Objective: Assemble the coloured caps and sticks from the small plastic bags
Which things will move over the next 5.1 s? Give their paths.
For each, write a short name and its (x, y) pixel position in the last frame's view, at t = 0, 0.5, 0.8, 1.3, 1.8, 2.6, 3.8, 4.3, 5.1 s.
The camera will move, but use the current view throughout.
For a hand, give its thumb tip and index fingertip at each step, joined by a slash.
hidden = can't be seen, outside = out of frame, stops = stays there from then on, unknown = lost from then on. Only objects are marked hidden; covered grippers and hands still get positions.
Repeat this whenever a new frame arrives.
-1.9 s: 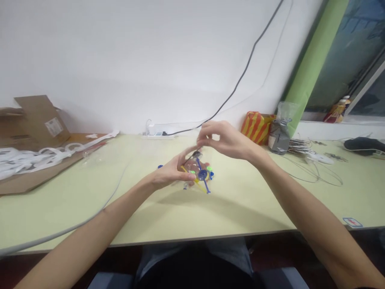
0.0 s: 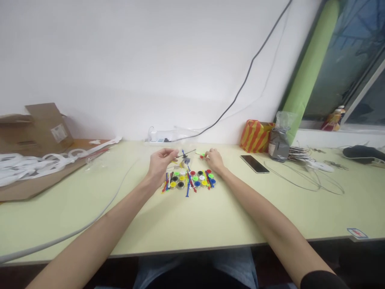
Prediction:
small clear plastic bag: (183, 154) (188, 160) (191, 170) (192, 170) (192, 173) (190, 156) (187, 150) (191, 156) (195, 161)
black stick with cap: (185, 155) (191, 161) (197, 168) (197, 170) (195, 173) (192, 158) (187, 158) (191, 161) (197, 164)
red stick with cap: (203, 157) (214, 130) (204, 144) (205, 151) (195, 166) (183, 165) (180, 163) (181, 163) (185, 167)
green stick with cap: (205, 153) (205, 153) (205, 153) hidden hidden hidden hidden (207, 125) (195, 145)
left hand: (180, 152)/(177, 153) (187, 155)/(185, 158) (190, 157)/(189, 166) (192, 156)/(197, 157) (192, 158)/(195, 161) (199, 168)/(200, 152) (197, 169)/(193, 159) (201, 174)/(195, 167) (204, 176)/(199, 160)
right hand: (207, 158)/(205, 158) (220, 126)/(217, 127) (210, 134)/(209, 139) (216, 142)/(213, 141) (202, 150)/(206, 154) (187, 139)/(194, 137) (201, 156)/(205, 153) (210, 122)/(210, 124) (201, 137)/(202, 133)

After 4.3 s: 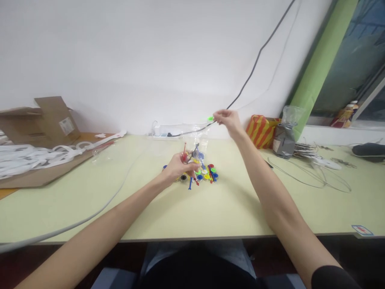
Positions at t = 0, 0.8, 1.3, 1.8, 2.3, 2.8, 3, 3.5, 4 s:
small clear plastic bag: (194, 150) (199, 154) (198, 154) (197, 152) (200, 161) (205, 173) (208, 176) (216, 169) (225, 153)
black stick with cap: (194, 154) (200, 158) (198, 156) (199, 155) (201, 160) (206, 168) (208, 166) hidden hidden
red stick with cap: (184, 157) (188, 160) (188, 159) (188, 158) (187, 169) (195, 181) (197, 182) hidden hidden
green stick with cap: (211, 120) (199, 138) (190, 146) (189, 152) (191, 161) (193, 172) (196, 170) (208, 169) hidden
left hand: (204, 167)/(198, 161) (206, 169)/(202, 154) (207, 166)/(200, 156) (204, 164)/(199, 149) (197, 152)/(198, 159) (198, 153)/(200, 150) (195, 154)/(195, 156) (201, 157)/(188, 166) (199, 163)/(193, 175)
right hand: (213, 116)/(214, 118) (205, 130)/(206, 126) (192, 135)/(190, 135) (197, 125)/(193, 113) (206, 149)/(207, 155) (211, 154)/(209, 153) (217, 153)/(213, 155) (222, 141)/(219, 135) (226, 143)/(226, 141)

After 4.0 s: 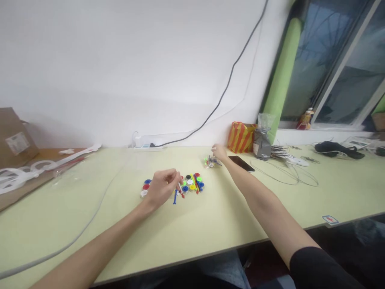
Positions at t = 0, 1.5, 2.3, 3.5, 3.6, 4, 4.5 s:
red stick: (196, 182) (196, 182) (196, 182) (196, 182) (198, 183) (199, 177) (200, 169)
left hand: (183, 175)/(177, 189) (186, 174)/(186, 164) (186, 176)/(187, 172) (186, 176)/(185, 175) (186, 176)/(185, 175) (187, 175)/(185, 175) (188, 179)/(183, 181)
right hand: (211, 151)/(211, 149) (196, 165)/(196, 168) (192, 172)/(192, 170) (197, 181)/(197, 183) (196, 180)/(196, 182) (198, 171)/(200, 174) (200, 165)/(198, 168)

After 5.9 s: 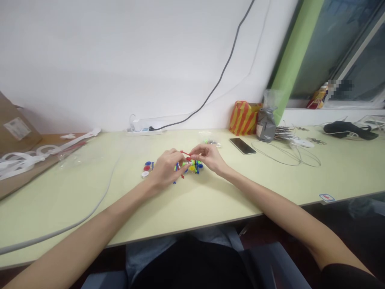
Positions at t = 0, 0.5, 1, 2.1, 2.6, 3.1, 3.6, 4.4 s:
red stick: (188, 154) (185, 156) (184, 156) (181, 155) (180, 156) (178, 153) (185, 157) (188, 160)
right hand: (188, 158)/(191, 155) (189, 156)/(187, 157) (188, 156)/(189, 156) (187, 156)/(188, 157) (189, 156)/(188, 157) (190, 160)/(182, 155) (189, 157)/(184, 152) (188, 155)/(186, 162)

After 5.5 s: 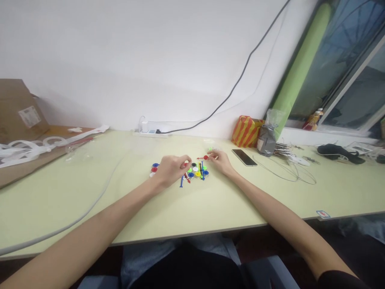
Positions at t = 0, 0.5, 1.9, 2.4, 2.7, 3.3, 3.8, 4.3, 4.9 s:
red stick: (205, 157) (197, 153) (204, 151) stops
red cap: (206, 157) (197, 153) (201, 152) stops
left hand: (189, 163)/(188, 165) (186, 161)/(186, 163) (190, 166)/(190, 167) (190, 165)/(189, 167) (190, 165)/(189, 167) (196, 167)/(194, 159) (194, 164)/(193, 164) (190, 164)/(193, 165) (195, 165)/(195, 165)
right hand: (209, 157)/(207, 155) (199, 151)/(198, 151) (208, 158)/(208, 161) (207, 169)/(206, 169) (211, 163)/(206, 159) (200, 162)/(196, 162) (201, 165)/(200, 166) (197, 170)/(197, 169) (199, 164)/(199, 165)

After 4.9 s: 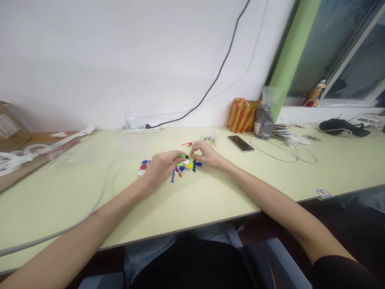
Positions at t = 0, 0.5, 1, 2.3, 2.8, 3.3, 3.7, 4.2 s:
green stick: (191, 160) (193, 153) (188, 151) (182, 155) (177, 154) (181, 156) (181, 154) (183, 153)
left hand: (184, 159)/(185, 159) (180, 159)/(183, 160) (183, 162)/(187, 162) (178, 159)/(175, 161) (177, 157)/(174, 164) (180, 158)/(180, 152) (179, 157)/(180, 154) (179, 159)/(183, 155)
right hand: (191, 156)/(192, 158) (196, 147)/(195, 148) (191, 148)/(190, 152) (183, 157)/(181, 158) (181, 156)/(182, 156) (182, 158)/(182, 158) (184, 153)/(185, 150) (189, 148)/(190, 150)

